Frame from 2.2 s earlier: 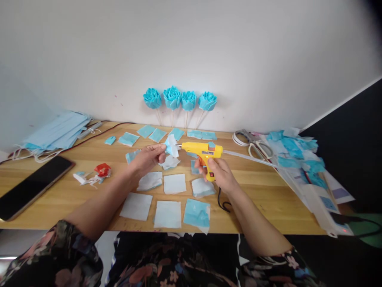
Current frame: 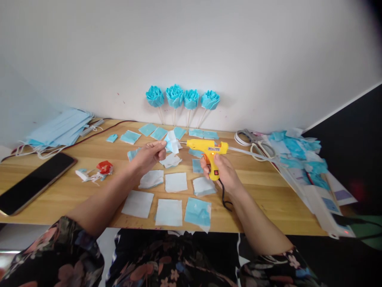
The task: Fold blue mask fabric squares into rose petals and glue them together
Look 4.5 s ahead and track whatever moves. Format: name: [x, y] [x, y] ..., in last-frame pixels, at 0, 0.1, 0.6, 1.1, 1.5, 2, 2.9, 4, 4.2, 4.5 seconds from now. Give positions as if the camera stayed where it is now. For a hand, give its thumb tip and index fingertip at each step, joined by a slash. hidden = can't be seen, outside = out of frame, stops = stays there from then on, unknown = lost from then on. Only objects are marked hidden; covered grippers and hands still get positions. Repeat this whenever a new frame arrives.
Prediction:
yellow hot glue gun: [209, 148] [208, 148] [207, 150] [206, 150] [206, 150] [208, 149] [204, 152] [206, 151] [219, 143] [265, 153]
right hand: [214, 153]/[204, 165] [213, 153]/[204, 164] [209, 155]/[203, 165] [208, 155]/[203, 167] [208, 155]/[203, 166] [210, 154]/[202, 166] [206, 157]/[204, 171] [206, 155]/[197, 161] [229, 144]/[210, 151] [271, 153]/[255, 160]

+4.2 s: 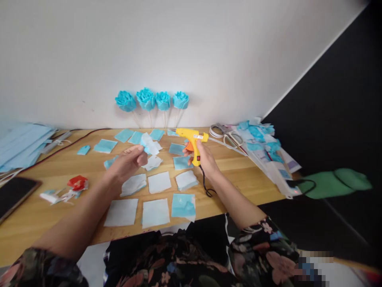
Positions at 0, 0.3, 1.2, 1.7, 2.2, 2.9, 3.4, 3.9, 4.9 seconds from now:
yellow hot glue gun: [193, 139] [234, 142] [224, 153] stops
blue and white mask fabric square: [150, 144] [150, 143] [155, 149] [155, 148] [156, 147] [154, 150] [154, 151] [156, 154] [151, 137]
left hand: [145, 147]/[139, 159] [145, 146]/[138, 158] [151, 149]/[144, 163] [151, 148]/[145, 163] [151, 149]/[146, 163] [149, 151]/[145, 165] [150, 149]/[144, 165] [153, 149]/[146, 165] [146, 134]/[141, 150]
right hand: [200, 138]/[187, 147] [236, 140]/[226, 149] [174, 146]/[168, 147] [161, 158]/[162, 137] [160, 160]/[162, 137] [158, 162]/[159, 140] [173, 147]/[166, 137] [174, 138]/[164, 141] [175, 128]/[168, 130]

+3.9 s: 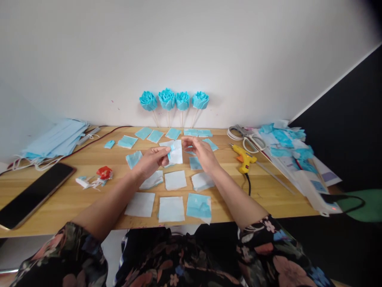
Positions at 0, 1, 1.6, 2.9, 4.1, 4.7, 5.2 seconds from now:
blue and white mask fabric square: [174, 152] [170, 135] [170, 135] [173, 139] stops
left hand: [171, 148]/[163, 162] [165, 133]/[160, 148] [162, 131]/[162, 148] [172, 138]/[169, 143] [174, 139]/[172, 140] [173, 142]/[174, 142] [172, 139]/[173, 138]
right hand: [193, 137]/[181, 140] [193, 128]/[185, 130] [190, 130]/[180, 134] [194, 126]/[183, 125] [189, 130]/[178, 127] [185, 134]/[183, 123] [211, 117]/[190, 122]

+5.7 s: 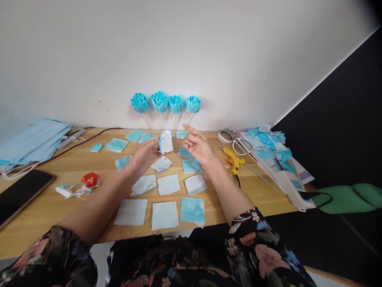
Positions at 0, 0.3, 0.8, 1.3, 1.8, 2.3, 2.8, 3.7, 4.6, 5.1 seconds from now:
blue and white mask fabric square: [166, 142] [166, 142] [167, 143] [166, 142] [165, 141] [165, 141] [163, 140] hidden [145, 138] [137, 135]
right hand: [189, 134]/[184, 125] [186, 139]/[181, 127] [187, 141]/[180, 128] [187, 144]/[180, 130] [186, 137]/[181, 131] [181, 141]/[178, 131] [182, 136]/[179, 133] [240, 177]/[239, 167] [244, 178]/[246, 176] [256, 174]/[261, 165]

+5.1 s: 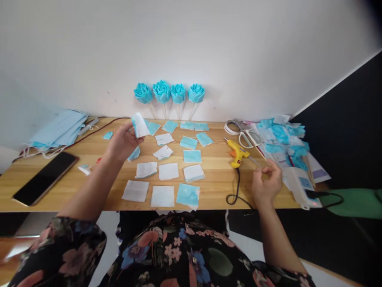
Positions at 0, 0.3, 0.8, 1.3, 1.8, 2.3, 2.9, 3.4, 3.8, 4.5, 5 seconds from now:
blue and white mask fabric square: [140, 125] [145, 127] [149, 132] [149, 132] [162, 141] [167, 146] [165, 150] [165, 151] [168, 149] [164, 150] [161, 146]
left hand: [133, 123]/[137, 123] [141, 124]/[143, 126] [145, 128]/[146, 130] [145, 129]/[145, 130] [150, 136]/[162, 133] [159, 146]/[167, 135] [161, 148]/[165, 133] [162, 150]/[167, 133] [163, 148]/[165, 132] [163, 145]/[165, 145] [157, 140]/[157, 143]
right hand: [258, 168]/[265, 159] [230, 154]/[232, 140] [198, 122]/[196, 113] [210, 122]/[192, 118] [181, 135]/[177, 130] [175, 141]/[171, 138] [174, 142]/[170, 135] [169, 147]/[168, 147] [173, 143]/[173, 146] [171, 145]/[172, 148] [173, 141]/[170, 134]

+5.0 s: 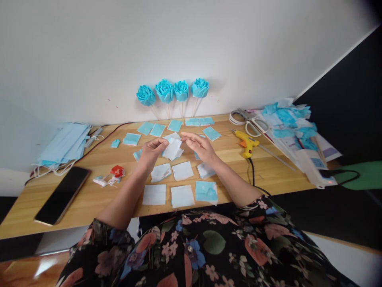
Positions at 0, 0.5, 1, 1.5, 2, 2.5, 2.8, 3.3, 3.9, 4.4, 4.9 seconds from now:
blue and white mask fabric square: [173, 148] [174, 150] [177, 153] [181, 148] [182, 146] [181, 148] [182, 148] [183, 148] [181, 152] [175, 151] [178, 149]
left hand: [168, 142]/[168, 146] [172, 144]/[170, 148] [177, 149]/[174, 153] [171, 141]/[171, 147] [174, 147]/[170, 151] [174, 147]/[170, 151] [174, 148]/[171, 151] [174, 149]/[171, 153] [180, 150]/[181, 149] [175, 145]/[173, 149] [176, 146]/[174, 149]
right hand: [186, 141]/[180, 135] [183, 146]/[177, 137] [182, 145]/[179, 146] [188, 140]/[189, 143] [189, 139]/[190, 142] [192, 134]/[186, 141] [188, 140]/[190, 143] [190, 139]/[192, 144] [184, 145]/[185, 149] [189, 137]/[184, 145] [185, 143]/[186, 146]

